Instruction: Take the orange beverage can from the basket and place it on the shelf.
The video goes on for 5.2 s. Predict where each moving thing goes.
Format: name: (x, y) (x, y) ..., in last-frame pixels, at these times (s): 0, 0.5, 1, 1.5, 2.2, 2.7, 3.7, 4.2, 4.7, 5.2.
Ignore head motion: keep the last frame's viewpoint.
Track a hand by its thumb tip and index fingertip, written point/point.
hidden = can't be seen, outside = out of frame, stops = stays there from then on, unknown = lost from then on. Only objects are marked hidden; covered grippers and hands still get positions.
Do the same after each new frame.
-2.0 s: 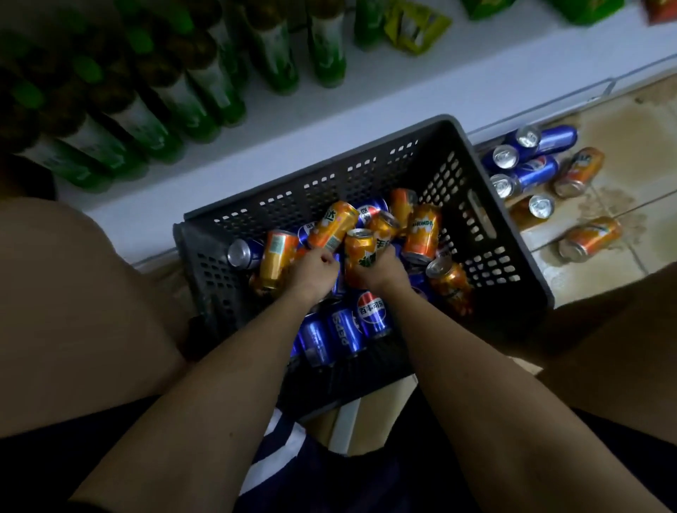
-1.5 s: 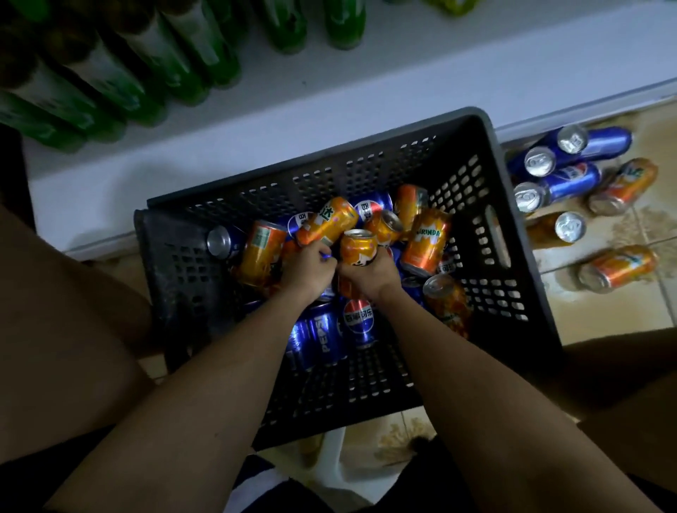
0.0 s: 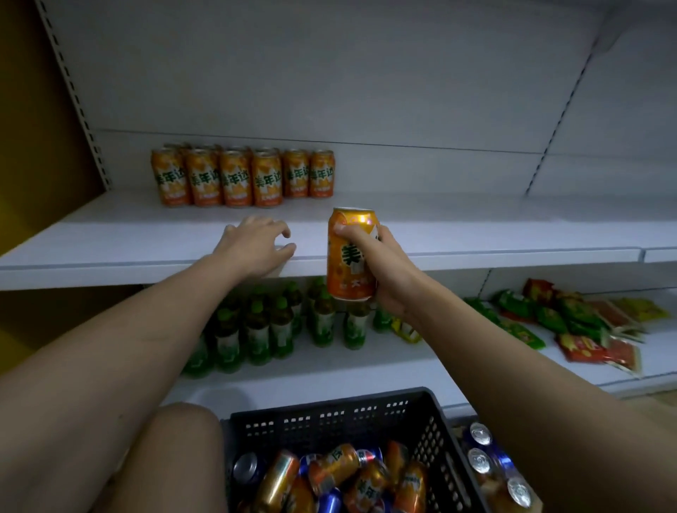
orange Mirinda can: (352, 254) (347, 211) (304, 177) (299, 177) stops
orange Mirinda can: (299, 497) (299, 497) (299, 497) (299, 497) (299, 497) (299, 497) (295, 498) (303, 502) outside (367, 396)
left hand: (294, 241)/(287, 232) (289, 241)/(293, 228) (292, 243)/(292, 224) (293, 244)/(292, 223) (309, 249)/(298, 245) (332, 388)/(325, 391) outside (270, 511)/outside (295, 489)/(298, 497) (330, 345)/(326, 351)
right hand: (335, 228)/(353, 228) (331, 189)/(348, 191) (285, 159)/(309, 160) (284, 167)/(308, 162) (315, 237)/(332, 230) (336, 400)/(347, 378) outside/(286, 497) outside/(319, 484) (356, 490)/(352, 494) (367, 352)/(369, 361)

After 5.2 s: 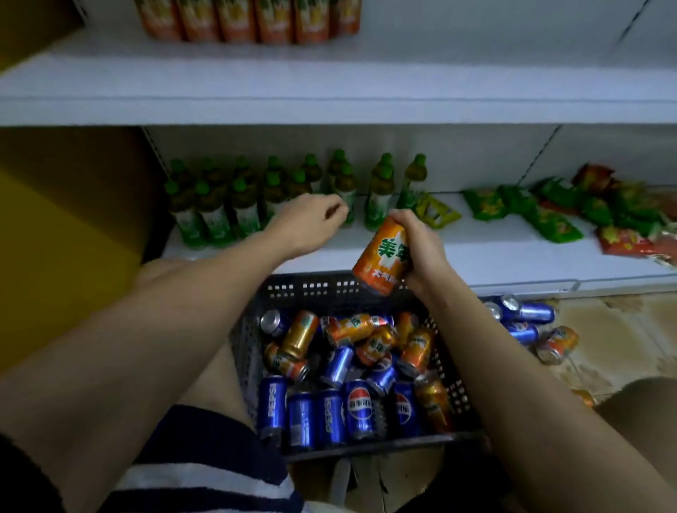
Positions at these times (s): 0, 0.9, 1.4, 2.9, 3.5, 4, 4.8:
orange Mirinda can: (383, 257) (385, 24) (344, 11) stops
orange Mirinda can: (434, 402) (434, 402) (434, 402) (434, 402) (434, 402) (429, 392) (392, 358)
left hand: (346, 206)/(343, 215) (304, 69)/(301, 60) (303, 69)/(299, 57) (360, 243)/(357, 256) (394, 356)/(389, 372) (404, 379)/(401, 392) (361, 343)/(358, 359)
right hand: (386, 213)/(388, 225) outside outside (373, 257)/(384, 273) (429, 370)/(438, 363) (416, 408)/(438, 377) (397, 342)/(381, 346)

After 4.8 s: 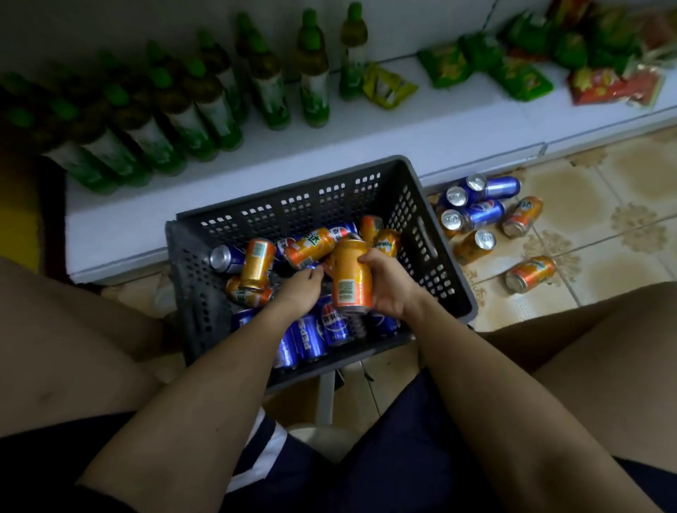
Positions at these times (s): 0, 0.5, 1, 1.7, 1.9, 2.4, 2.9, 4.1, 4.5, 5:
orange Mirinda can: (352, 275) (266, 217) (40, 69) outside outside outside outside stops
left hand: (320, 263)/(322, 279) (219, 183)/(228, 207) outside outside outside outside outside (203, 261)/(221, 280) (253, 291)/(262, 305) (240, 288)/(255, 295)
right hand: (355, 257)/(340, 263) (273, 172)/(253, 199) outside/(57, 68) outside outside outside outside (245, 278)/(265, 267) (303, 337)/(311, 323) (269, 276)/(235, 264)

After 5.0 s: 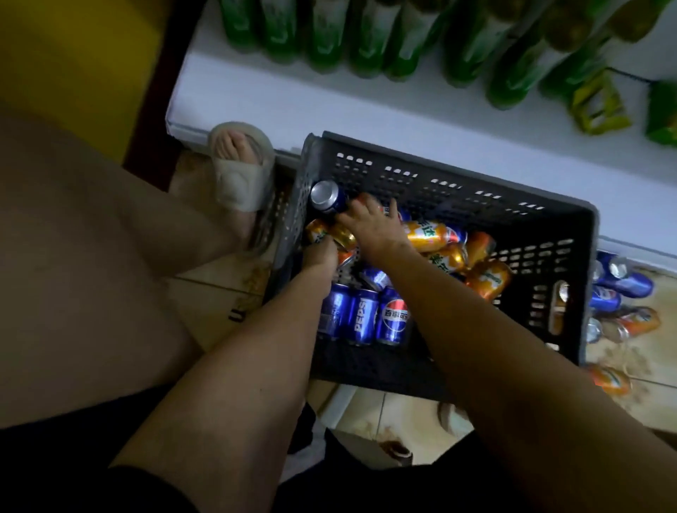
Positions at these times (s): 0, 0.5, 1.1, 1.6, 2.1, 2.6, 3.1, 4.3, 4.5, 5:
orange Mirinda can: (351, 223) (345, 228) (391, 296) (540, 80) hidden hidden hidden hidden hidden hidden
left hand: (331, 237)/(337, 250) (329, 238)/(337, 247) (354, 242)/(362, 251) outside unknown
right hand: (368, 243)/(339, 209) (349, 246)/(340, 207) (395, 289)/(391, 274) (544, 30)/(539, 28) unknown

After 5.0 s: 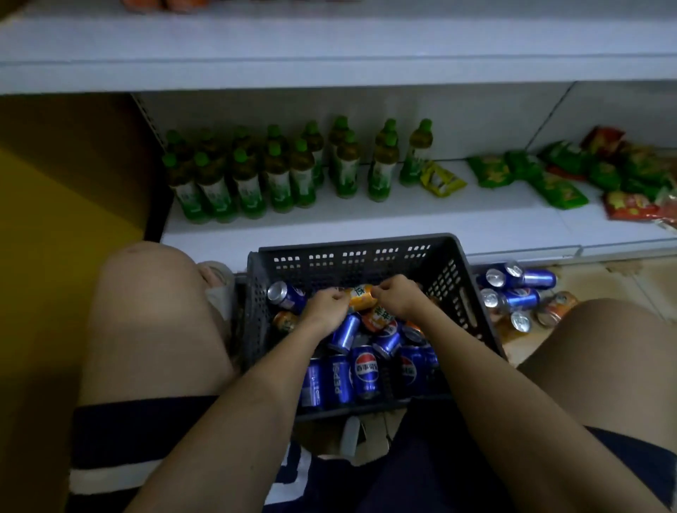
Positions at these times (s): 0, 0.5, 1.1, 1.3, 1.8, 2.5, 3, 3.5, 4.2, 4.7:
orange Mirinda can: (416, 329) (426, 305) (423, 312) (422, 314) (403, 280) (319, 148) outside outside stops
left hand: (347, 295)/(350, 306) (388, 329)/(387, 338) (403, 314)/(395, 318) (397, 305)/(390, 317) (365, 267)/(365, 273) (272, 132)/(272, 132) (168, 24)/(161, 19) (183, 34)/(173, 9) (182, 34)/(172, 6) (176, 32)/(169, 15)
right hand: (374, 291)/(385, 306) (409, 316)/(425, 319) (408, 313)/(435, 320) (408, 313)/(420, 320) (410, 281)/(395, 278) (306, 128)/(306, 143) outside outside outside (228, 13)/(248, 21)

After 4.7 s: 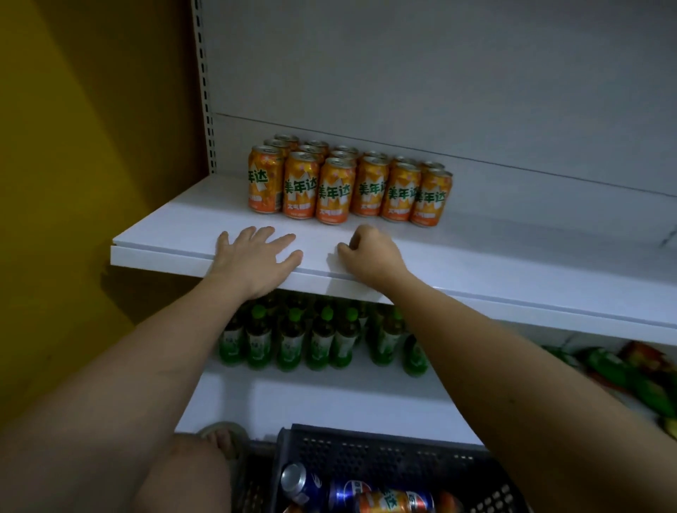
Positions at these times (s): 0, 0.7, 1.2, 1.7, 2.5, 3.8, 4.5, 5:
orange Mirinda can: outside outside outside outside outside (433, 312) (398, 207) (369, 197)
left hand: (298, 249)/(292, 230) (364, 427)/(348, 430) outside outside outside (335, 251)/(333, 236) (343, 258)/(348, 239) (344, 259)/(349, 238)
right hand: (341, 243)/(354, 248) (381, 448)/(392, 457) outside outside outside (425, 301)/(429, 281) (380, 194)/(405, 188) (354, 188)/(380, 184)

